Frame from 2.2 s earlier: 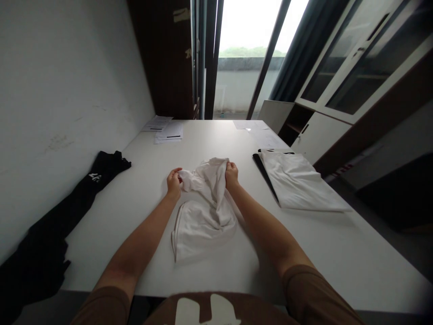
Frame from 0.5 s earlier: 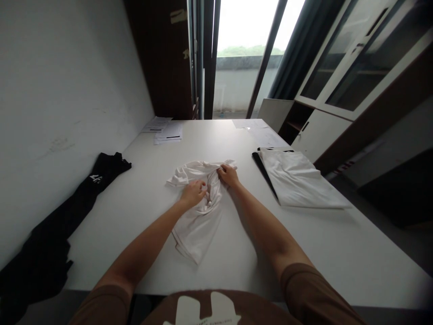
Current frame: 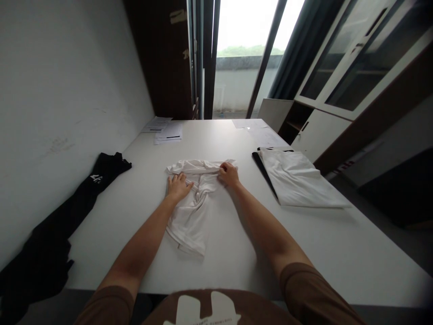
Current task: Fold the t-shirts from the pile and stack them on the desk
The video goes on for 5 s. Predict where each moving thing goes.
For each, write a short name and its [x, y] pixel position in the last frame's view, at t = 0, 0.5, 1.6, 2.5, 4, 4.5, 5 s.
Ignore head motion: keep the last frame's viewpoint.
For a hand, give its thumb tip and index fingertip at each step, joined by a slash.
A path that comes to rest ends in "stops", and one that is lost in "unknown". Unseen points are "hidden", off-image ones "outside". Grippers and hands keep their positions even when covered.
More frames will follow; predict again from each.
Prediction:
white t-shirt: [195, 200] [198, 182] [203, 193] [199, 190] [208, 214] [207, 214] [204, 218]
left hand: [192, 183]/[187, 177] [175, 179]/[171, 172] [214, 211]/[210, 215] [216, 218]/[213, 210] [245, 271]/[267, 256] [226, 268]/[218, 267] [196, 213]/[198, 219]
right hand: [222, 170]/[221, 169] [246, 163]/[244, 161] [219, 173]/[219, 169] [224, 170]/[221, 170] [228, 169]/[228, 165] [243, 165]/[243, 164] [239, 162]/[238, 157]

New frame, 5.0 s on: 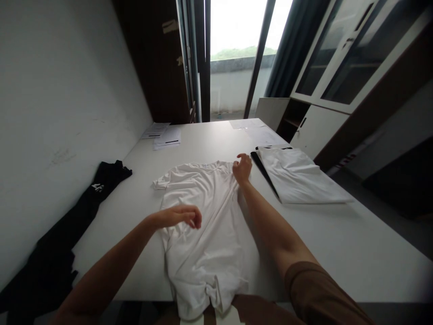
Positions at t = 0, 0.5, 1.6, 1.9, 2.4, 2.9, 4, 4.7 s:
white t-shirt: [206, 221] [204, 221] [197, 201] [194, 200] [194, 196] [200, 196] [194, 198] [195, 200]
left hand: [196, 216]/[198, 222] [192, 180]/[189, 173] [187, 162]/[187, 155] [227, 206]/[223, 203] [236, 240]/[231, 239] [203, 218]/[202, 220] [142, 237]/[137, 244] [223, 263]/[226, 243]
right hand: [237, 162]/[236, 157] [217, 181]/[219, 174] [220, 167]/[223, 162] [228, 163]/[229, 159] [229, 162]/[230, 157] [231, 161]/[232, 156] [222, 169]/[222, 165] [222, 170]/[223, 165]

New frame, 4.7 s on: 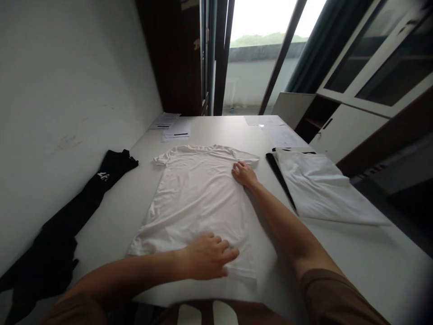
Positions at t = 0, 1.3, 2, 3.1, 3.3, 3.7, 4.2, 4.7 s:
left hand: [227, 278]/[232, 256] [243, 254]/[239, 246] [179, 268]/[179, 268] [157, 201]/[156, 205] [158, 179]/[158, 176] [160, 162]/[160, 162] [155, 157]/[156, 156] [151, 150]/[150, 150]
right hand: [233, 170]/[234, 165] [240, 166]/[239, 163] [248, 166]/[249, 165] [246, 164]/[246, 159] [243, 165]/[242, 160] stops

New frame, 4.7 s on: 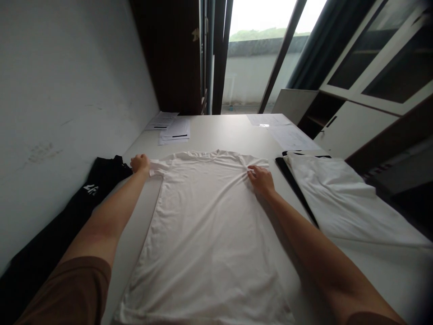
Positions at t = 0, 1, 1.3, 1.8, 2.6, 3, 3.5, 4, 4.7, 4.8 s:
white t-shirt: [205, 218] [210, 208] [209, 209] [208, 208] [205, 208] [208, 208] [209, 208] [208, 210] stops
left hand: [146, 156]/[144, 156] [201, 155]/[199, 150] [199, 158]/[200, 151] [195, 160]/[192, 153] [183, 186]/[182, 175] [209, 207]/[211, 192] outside/[283, 290] outside/[293, 308] outside/[289, 308] outside/[289, 308]
right hand: [249, 172]/[247, 168] [221, 158]/[222, 152] [221, 158]/[223, 151] [219, 160]/[217, 153] [252, 167]/[251, 161] [265, 163]/[274, 162] [261, 163]/[263, 162] [260, 167]/[263, 167] [264, 161]/[267, 161] [263, 161]/[264, 159]

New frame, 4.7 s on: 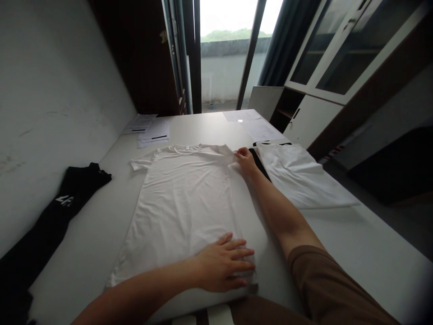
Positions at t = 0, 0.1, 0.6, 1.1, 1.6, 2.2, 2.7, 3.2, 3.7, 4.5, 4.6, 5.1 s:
left hand: [248, 288]/[255, 270] [248, 289]/[255, 270] [247, 289]/[256, 270] [248, 289]/[253, 268] [250, 295]/[244, 286] [246, 288]/[244, 279] [251, 291]/[253, 283] [199, 197]/[202, 193] [177, 160]/[175, 153] [169, 156]/[165, 151] [165, 157]/[161, 152] [140, 169]/[138, 165]
right hand: [235, 152]/[239, 153] [235, 153]/[236, 151] [233, 161]/[230, 155] [237, 158]/[234, 152] [238, 158]/[235, 149] [233, 160]/[232, 157] [231, 161]/[232, 156] [223, 162]/[222, 156] [214, 166]/[216, 158] [205, 154]/[208, 148] [205, 154]/[207, 149] [206, 168]/[204, 161]

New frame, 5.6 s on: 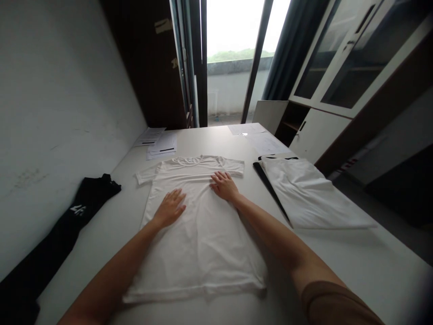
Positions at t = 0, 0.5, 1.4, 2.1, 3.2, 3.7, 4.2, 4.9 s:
white t-shirt: [194, 214] [194, 220] [190, 231] [191, 231] [190, 229] [190, 229] [190, 232] [186, 234]
left hand: [184, 203]/[186, 193] [184, 213]/[186, 201] outside/[280, 309] outside/[281, 314] [251, 303]/[249, 294] [251, 300]/[260, 292] [254, 305]/[259, 303] [247, 318]/[240, 307]
right hand: [212, 184]/[211, 176] [215, 192]/[214, 183] [227, 186]/[227, 179] [241, 181]/[243, 176] [237, 183]/[238, 177] [238, 184]/[238, 177] [240, 173]/[237, 172] [229, 164]/[227, 165]

